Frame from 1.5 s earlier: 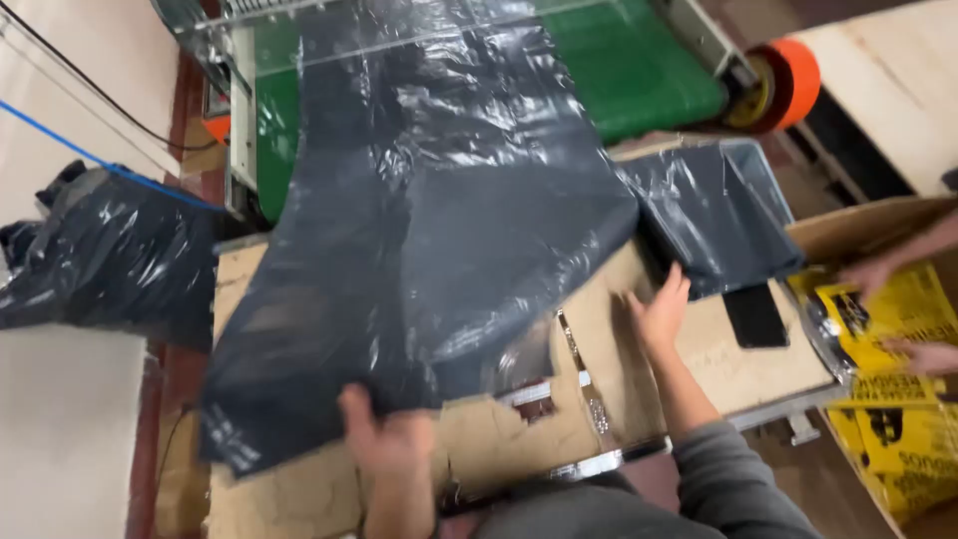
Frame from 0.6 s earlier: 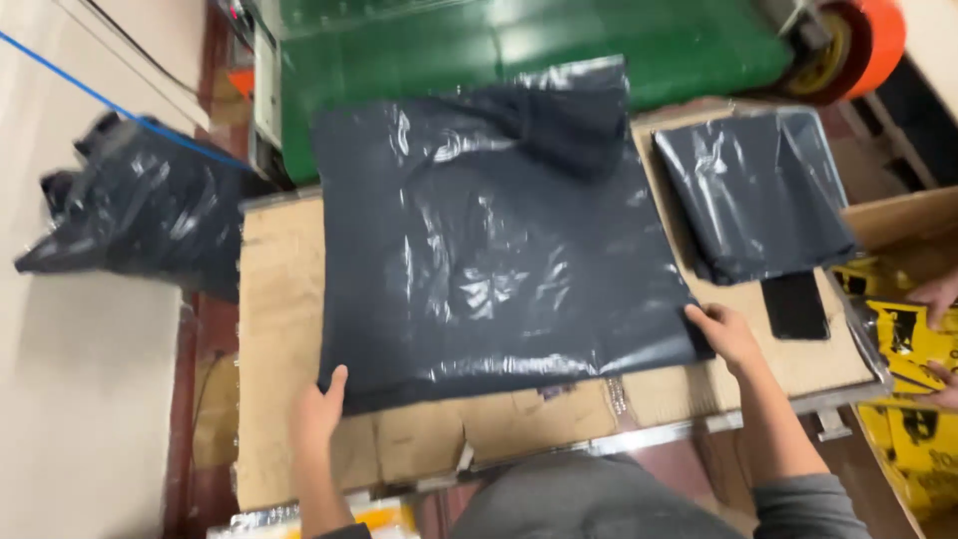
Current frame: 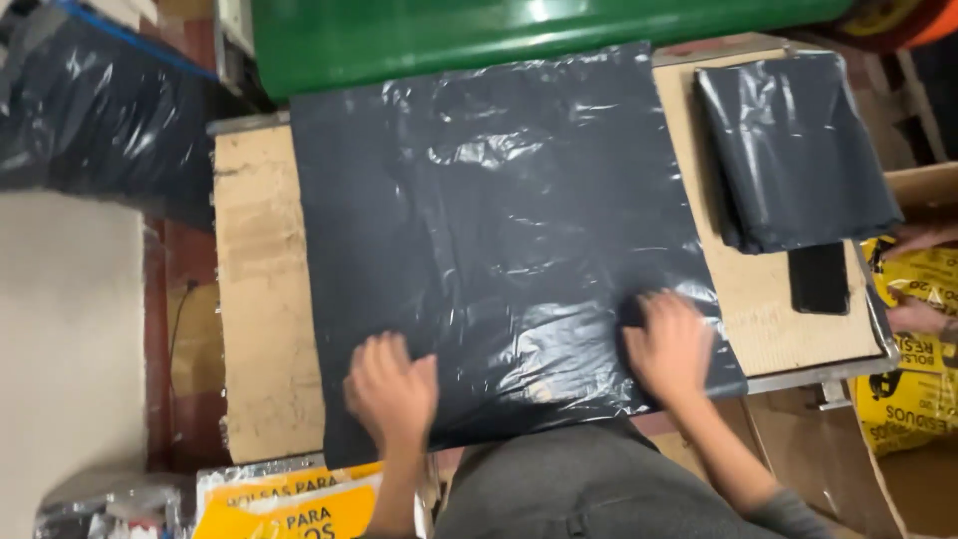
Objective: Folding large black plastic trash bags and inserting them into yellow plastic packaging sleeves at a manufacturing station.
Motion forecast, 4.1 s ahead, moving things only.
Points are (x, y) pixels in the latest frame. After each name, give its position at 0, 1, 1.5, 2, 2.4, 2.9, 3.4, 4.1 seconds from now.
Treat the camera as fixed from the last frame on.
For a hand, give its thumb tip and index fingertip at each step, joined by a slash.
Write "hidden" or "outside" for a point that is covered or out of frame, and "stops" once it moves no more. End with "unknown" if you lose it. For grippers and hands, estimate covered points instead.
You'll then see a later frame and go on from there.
black plastic trash bag: (501, 247) (511, 217) (514, 258) (503, 192) (486, 215) (482, 250) (493, 293) (578, 258)
left hand: (425, 355)/(394, 338) (296, 142)/(353, 150) (327, 212)/(290, 181) (304, 191)/(296, 181) (412, 279)/(377, 247) (357, 284)/(306, 257) (473, 403)/(457, 394) (511, 259)/(481, 253)
right hand: (629, 328)/(645, 299) (659, 111)/(665, 97) (679, 147)/(660, 147) (677, 127)/(681, 118) (586, 253)/(592, 226) (626, 218)/(654, 180) (481, 393)/(462, 371) (618, 333)/(612, 342)

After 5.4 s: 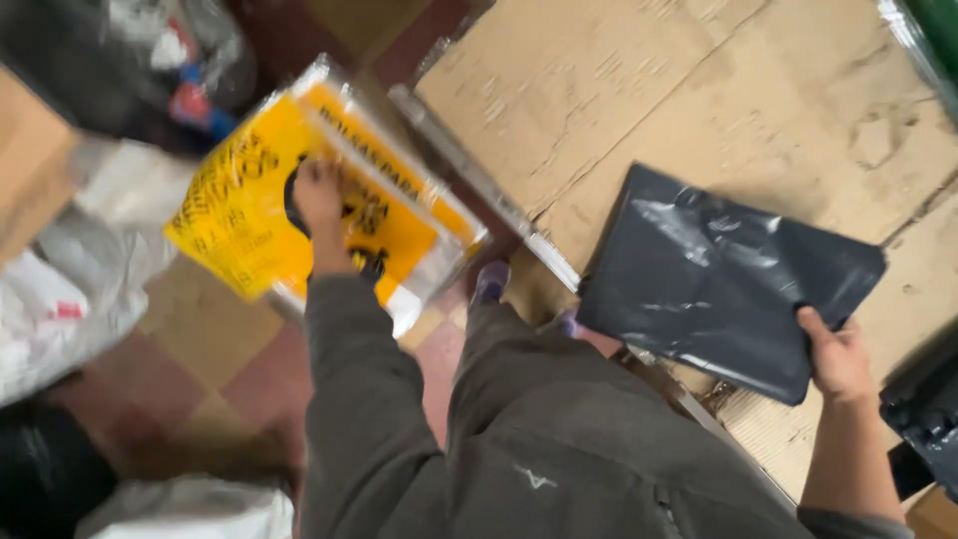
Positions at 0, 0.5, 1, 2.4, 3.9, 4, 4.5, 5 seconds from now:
black plastic trash bag: (726, 281) (743, 343) (740, 351) (655, 260) outside outside hidden hidden
yellow printed packaging sleeve: (299, 210) (631, 4) (706, 92) (751, 67) outside outside outside outside
left hand: (323, 159)/(320, 162) (694, 156)/(683, 152) (719, 210)/(705, 190) (589, 171)/(625, 148) (899, 475)/(903, 479) (888, 441)/(891, 443) (834, 295)/(828, 292) (922, 169)/(907, 182)
right hand: (805, 306)/(806, 294) (823, 400)/(821, 383) (815, 405)/(812, 388) (764, 231)/(765, 236) outside outside outside (831, 518)/(813, 517)

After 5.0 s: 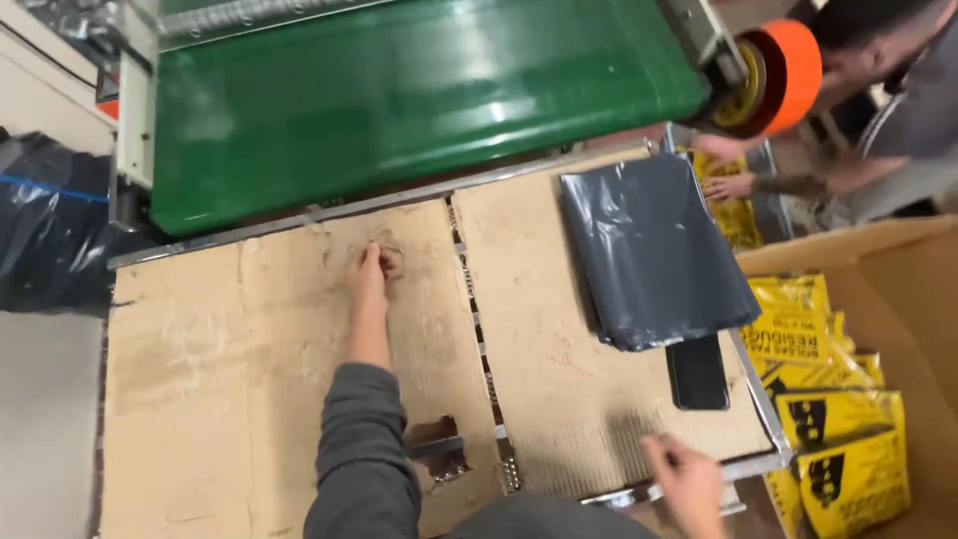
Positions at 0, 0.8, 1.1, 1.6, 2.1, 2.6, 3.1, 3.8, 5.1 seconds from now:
black plastic trash bag: hidden (320, 103) (324, 179) (273, 409) (338, 295) (344, 287) (331, 353) (371, 318) (305, 406)
left hand: (373, 243)/(383, 251) (278, 228)/(316, 212) (268, 294)/(283, 286) (52, 481)/(75, 448) (144, 331)/(101, 305) (189, 429)/(168, 437) (274, 405)/(248, 379) (174, 271)/(242, 266) (150, 524)/(158, 497)
right hand: (647, 443)/(653, 451) (550, 502)/(558, 507) (585, 375)/(596, 359) (526, 456)/(524, 435) (541, 305)/(564, 297) (547, 348)/(562, 347) (478, 353)/(490, 319) (495, 215)/(497, 202) (532, 426)/(505, 398)

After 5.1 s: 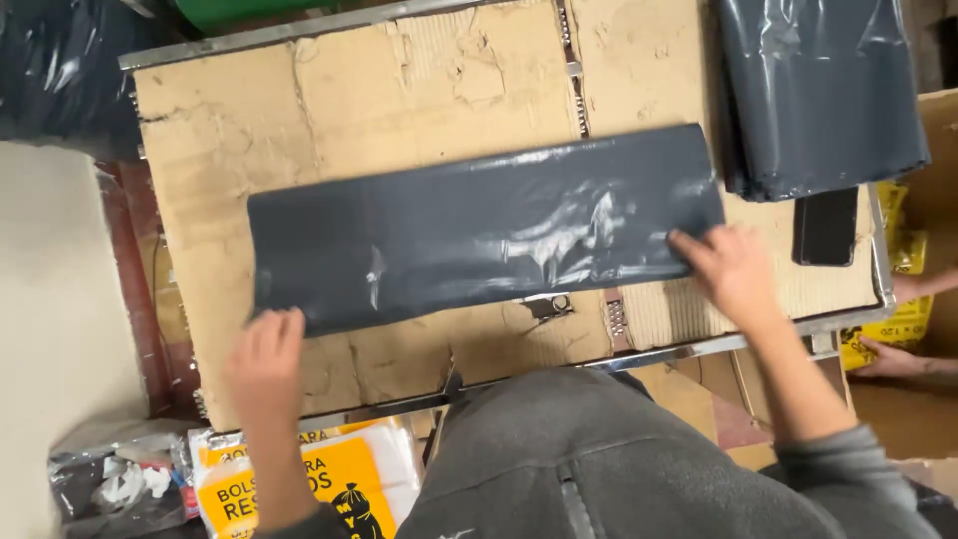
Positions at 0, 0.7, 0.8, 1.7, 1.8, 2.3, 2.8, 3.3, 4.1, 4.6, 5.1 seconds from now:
black plastic trash bag: (482, 228) (484, 238) (478, 238) (609, 208) (599, 227) (571, 270) (491, 239) (509, 242) (510, 284) (553, 291) (456, 292)
yellow printed packaging sleeve: (299, 491) (299, 491) (299, 491) (299, 491) (299, 491) (299, 491) (265, 513) (270, 494) (125, 483) (290, 206) (278, 160)
left hand: (290, 341)/(293, 315) (327, 269)/(271, 242) (332, 316)/(271, 284) (497, 235)/(483, 231) (493, 248)/(474, 247) (537, 311)/(517, 299) (363, 484)/(334, 478) (354, 468)/(347, 464) (145, 443)/(104, 452) (394, 239)/(390, 236) (322, 291)/(310, 283)
right hand: (697, 267)/(673, 237) (633, 221)/(672, 176) (647, 238)/(683, 199) (635, 284)/(600, 281) (635, 286)/(610, 284) (606, 195)/(606, 171) (534, 218)/(527, 203) (557, 224)/(550, 206) (587, 262)/(578, 241) (641, 271)/(631, 251) (543, 345)/(534, 336)

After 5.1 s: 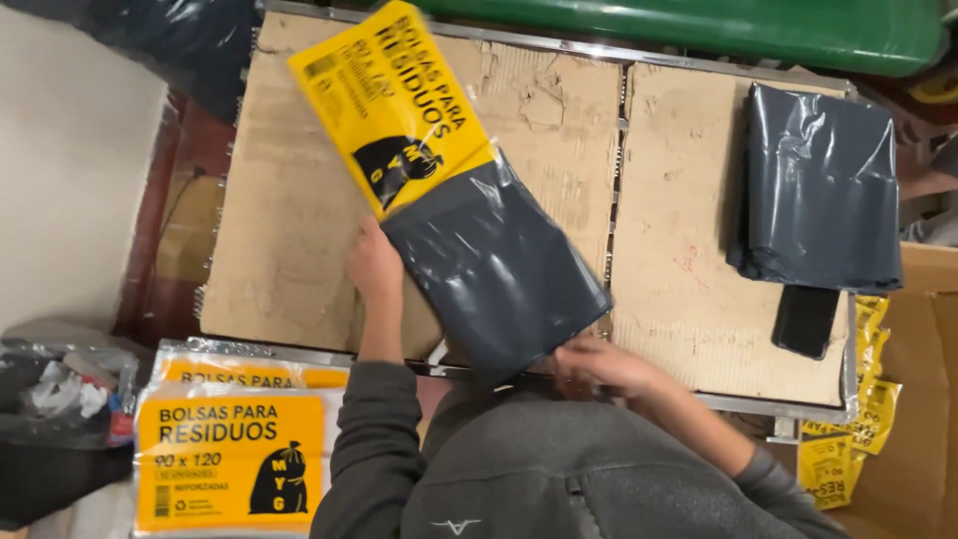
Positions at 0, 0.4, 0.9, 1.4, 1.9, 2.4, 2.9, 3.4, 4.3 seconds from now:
black plastic trash bag: (497, 269) (483, 266) (537, 344) (717, 417) outside hidden hidden hidden hidden
yellow printed packaging sleeve: (392, 112) (419, 96) (543, 215) (724, 354) outside outside (918, 425) (918, 425) hidden
black plastic trash bag: hidden hidden hidden hidden hidden hidden hidden outside (648, 63)
left hand: (375, 235)/(368, 224) (381, 227)/(377, 207) (451, 335)/(473, 312) (548, 370)/(585, 376) unknown
right hand: (564, 333)/(554, 328) (526, 170)/(533, 166) (613, 331)/(617, 331) (832, 514)/(906, 446) outside (903, 476)/(910, 481) (691, 319)/(703, 322) (663, 294)/(678, 296) (763, 249)/(846, 238)

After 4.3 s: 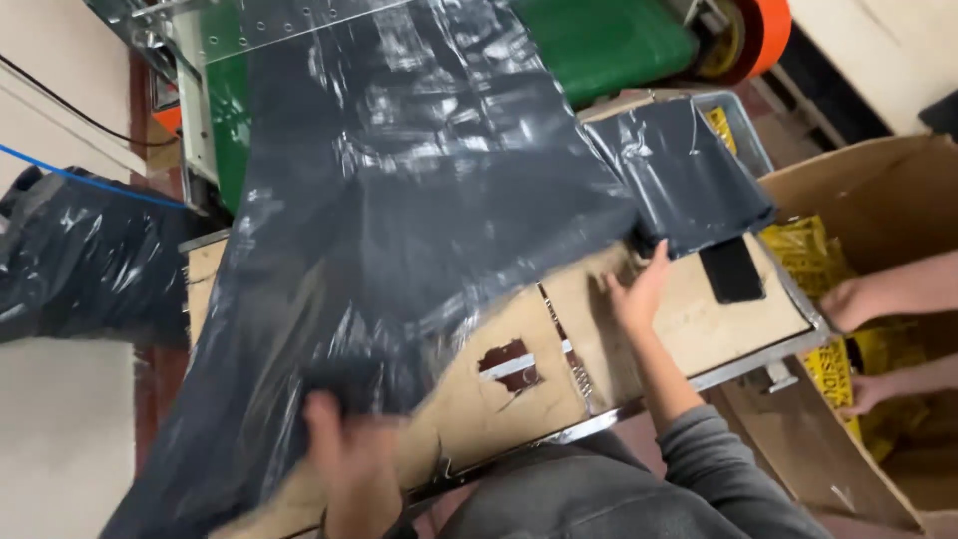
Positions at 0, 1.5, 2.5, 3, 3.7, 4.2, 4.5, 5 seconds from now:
black plastic trash bag: (404, 225) (416, 297) (447, 267) (458, 268) (467, 271) (452, 280) (469, 324) (474, 329)
left hand: (315, 367)/(349, 336) (304, 481)/(284, 470) (395, 234)/(389, 221) (249, 272)/(289, 272) (256, 282)/(251, 280) (379, 353)/(359, 333) (454, 327)/(424, 294) (380, 455)/(358, 416)
right hand: (613, 280)/(660, 244) (596, 379)/(603, 344) (530, 149)/(548, 137) (593, 208)/(582, 203) (582, 175)/(584, 169) (532, 307)/(530, 286) (478, 305)/(483, 266) (541, 388)/(532, 342)

